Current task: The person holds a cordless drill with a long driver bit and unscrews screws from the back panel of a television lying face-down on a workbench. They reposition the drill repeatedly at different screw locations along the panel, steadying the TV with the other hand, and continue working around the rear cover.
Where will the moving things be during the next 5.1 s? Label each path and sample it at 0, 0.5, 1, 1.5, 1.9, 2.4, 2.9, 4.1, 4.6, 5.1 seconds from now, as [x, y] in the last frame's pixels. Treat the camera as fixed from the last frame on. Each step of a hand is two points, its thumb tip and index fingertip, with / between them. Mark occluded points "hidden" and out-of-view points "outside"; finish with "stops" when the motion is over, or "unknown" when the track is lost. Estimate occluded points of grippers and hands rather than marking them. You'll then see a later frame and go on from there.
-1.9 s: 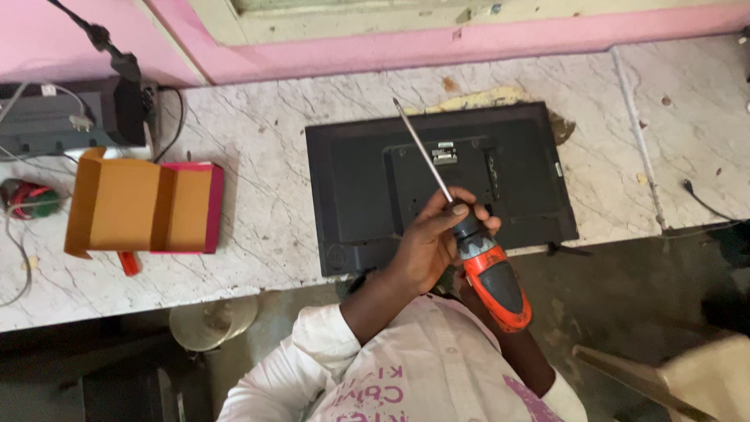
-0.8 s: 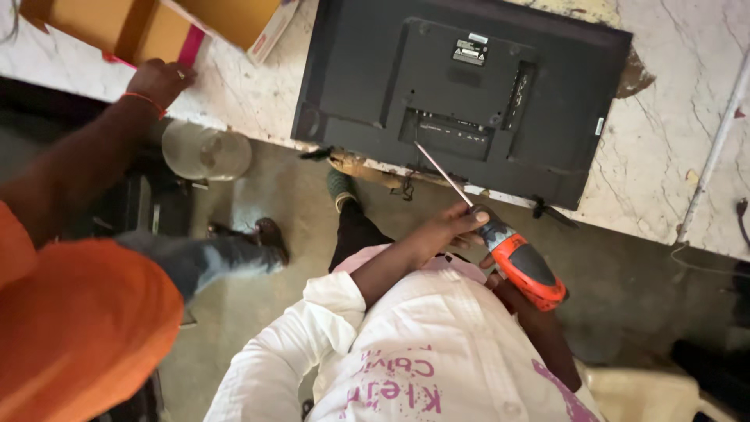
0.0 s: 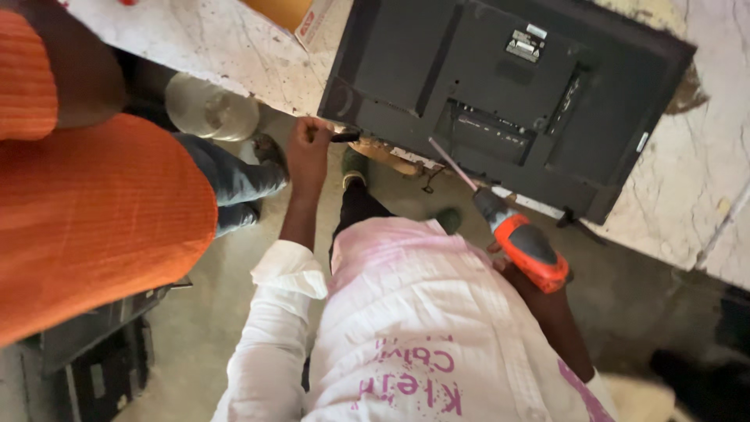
orange and black cordless drill: [523, 240] [462, 224] [466, 208] [465, 181] [456, 168] [414, 111] [398, 109] [418, 116] [517, 169] [486, 167]
left hand: [329, 125]/[325, 127] [363, 158]/[354, 161] [365, 163]/[355, 161] [361, 165]/[350, 164] [360, 168]/[352, 164] [363, 165]/[354, 164] [369, 167]/[361, 164] [369, 162]/[361, 160] [366, 121]/[366, 138] [353, 120]/[356, 136]
right hand: [498, 266]/[499, 252] [439, 254]/[462, 208] [439, 237]/[460, 192] [437, 210]/[464, 171] [429, 195]/[455, 149] [400, 140]/[413, 88] [388, 128]/[395, 77] [411, 144]/[419, 93] [492, 197]/[495, 166] [463, 192]/[462, 177]

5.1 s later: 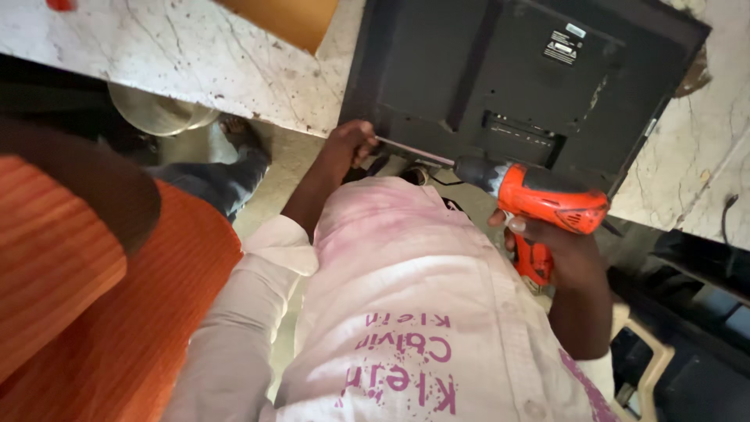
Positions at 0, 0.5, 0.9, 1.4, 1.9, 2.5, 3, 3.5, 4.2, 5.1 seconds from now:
orange and black cordless drill: [538, 197] [470, 132] [471, 145] [447, 153] [479, 138] [469, 159] [467, 166] [467, 162] [376, 67] [380, 72]
left hand: [365, 121]/[369, 138] [337, 118]/[348, 125] [347, 123]/[356, 134] [342, 119]/[351, 130] [341, 124]/[351, 133] [339, 123]/[346, 129] [339, 121]/[347, 130] [340, 121]/[347, 128] [346, 115]/[350, 126] [345, 106]/[353, 117]
right hand: [517, 224]/[510, 203] [458, 166]/[454, 150] [455, 172]/[453, 156] [436, 170]/[440, 124] [458, 162]/[458, 157] [455, 179]/[457, 178] [448, 184]/[454, 183] [451, 181]/[450, 169] [384, 102]/[382, 58] [396, 110]/[378, 64]

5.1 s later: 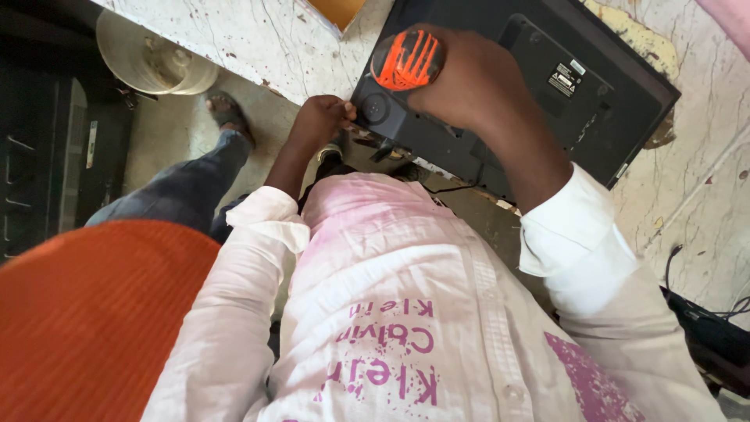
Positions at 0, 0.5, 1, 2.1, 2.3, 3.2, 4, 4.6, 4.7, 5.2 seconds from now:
orange and black cordless drill: [407, 61] [411, 61] [407, 60] [472, 84] [508, 112] [474, 182] [455, 167] [479, 176] stops
left hand: [353, 98]/[358, 110] [349, 102]/[354, 114] [349, 102]/[356, 112] [353, 103]/[360, 105] [353, 87]/[366, 92] [339, 126]/[344, 140] [321, 135]/[317, 155] [322, 139]/[320, 157] [319, 141]/[318, 159] [323, 159]/[319, 158]
right hand: [415, 100]/[406, 54] [421, 102]/[405, 47] [422, 99]/[404, 46] [457, 121]/[457, 82] [486, 144]/[487, 111] [461, 214]/[456, 193] [443, 195]/[441, 169] [467, 192]/[462, 179] [468, 191]/[462, 177] [463, 197]/[457, 184]

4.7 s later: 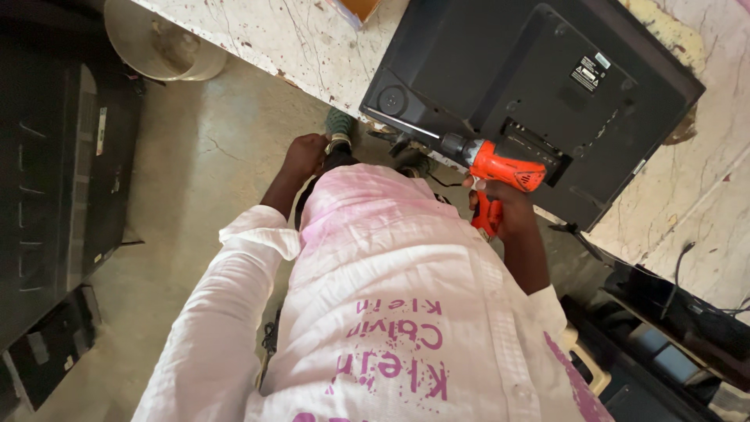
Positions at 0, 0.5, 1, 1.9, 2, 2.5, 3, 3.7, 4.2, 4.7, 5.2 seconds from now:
orange and black cordless drill: [496, 170] [493, 173] [491, 183] [481, 180] [482, 181] [480, 181] [480, 179] [440, 130] [425, 112] [463, 122] [508, 190]
left hand: [332, 132]/[330, 150] [335, 150]/[331, 148] [347, 156]/[341, 157] [347, 155]/[346, 155] [348, 153]/[346, 155] [346, 157]/[347, 155] [347, 156]/[350, 152] [353, 158]/[352, 155] [352, 150]/[353, 146] [356, 107]/[361, 121] [374, 101]/[368, 129]
right hand: [484, 187]/[477, 171] [478, 192]/[473, 179] [473, 200]/[470, 187] [466, 204]/[460, 191] [466, 204]/[460, 191] [461, 203]/[458, 191] [466, 204]/[460, 190] [435, 162]/[442, 109] [423, 145]/[422, 86] [451, 155]/[455, 117] [492, 222]/[489, 197]

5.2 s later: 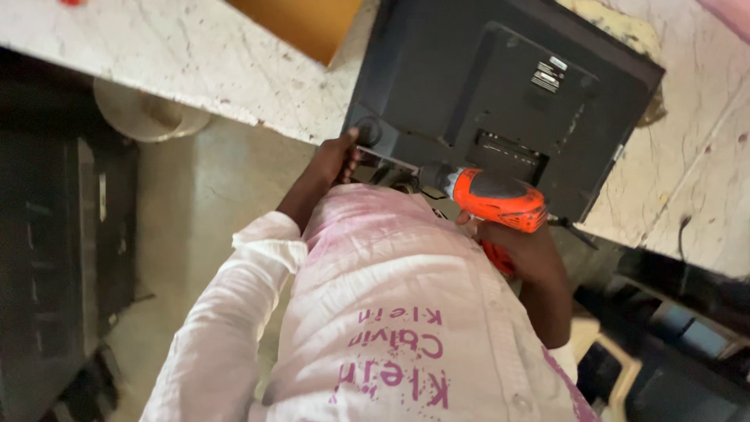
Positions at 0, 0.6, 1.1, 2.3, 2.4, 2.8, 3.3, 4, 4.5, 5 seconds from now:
orange and black cordless drill: [489, 197] [538, 260] [511, 224] [513, 184] [521, 191] [553, 241] [546, 253] [541, 256] [557, 234] [559, 224]
left hand: [353, 130]/[352, 156] [378, 118]/[370, 137] [397, 117]/[388, 138] [411, 127]/[401, 143] [411, 125]/[402, 144] [408, 124]/[406, 141] [417, 134]/[412, 150] [419, 136]/[403, 158] [413, 137]/[399, 158] [412, 144]/[404, 159]
right hand: [479, 230]/[471, 206] [519, 283]/[521, 255] [505, 237]/[518, 198] [500, 206]/[515, 164] [509, 214]/[523, 170] [530, 260]/[534, 240] [522, 271]/[523, 249] [517, 276]/[524, 249] [531, 250]/[541, 228] [530, 237]/[542, 214]

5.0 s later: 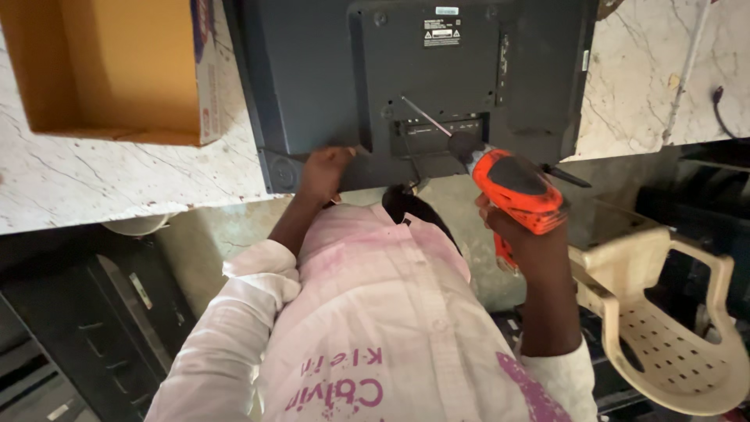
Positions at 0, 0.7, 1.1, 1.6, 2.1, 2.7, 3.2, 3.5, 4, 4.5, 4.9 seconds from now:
orange and black cordless drill: [512, 188] [501, 165] [413, 100] [432, 111] [434, 119] [478, 115] [566, 152] [562, 173] [538, 190] [525, 160] [439, 148]
left hand: [350, 149]/[352, 165] [333, 159]/[340, 168] [344, 149]/[350, 161] [352, 148]/[355, 161] [351, 142]/[356, 162] [352, 160]/[354, 130] [346, 137]/[345, 157] [355, 138]/[364, 148] [356, 147]/[362, 150] [356, 156]/[363, 163] [362, 149]/[370, 154]
right hand: [486, 213]/[490, 183] [488, 181]/[489, 126] [430, 111]/[413, 87] [429, 138]/[427, 95] [438, 139]/[431, 97] [466, 154]/[472, 102] [548, 185]/[540, 155] [545, 206]/[531, 183] [525, 219]/[514, 199] [508, 188]/[510, 146] [435, 149]/[428, 108]

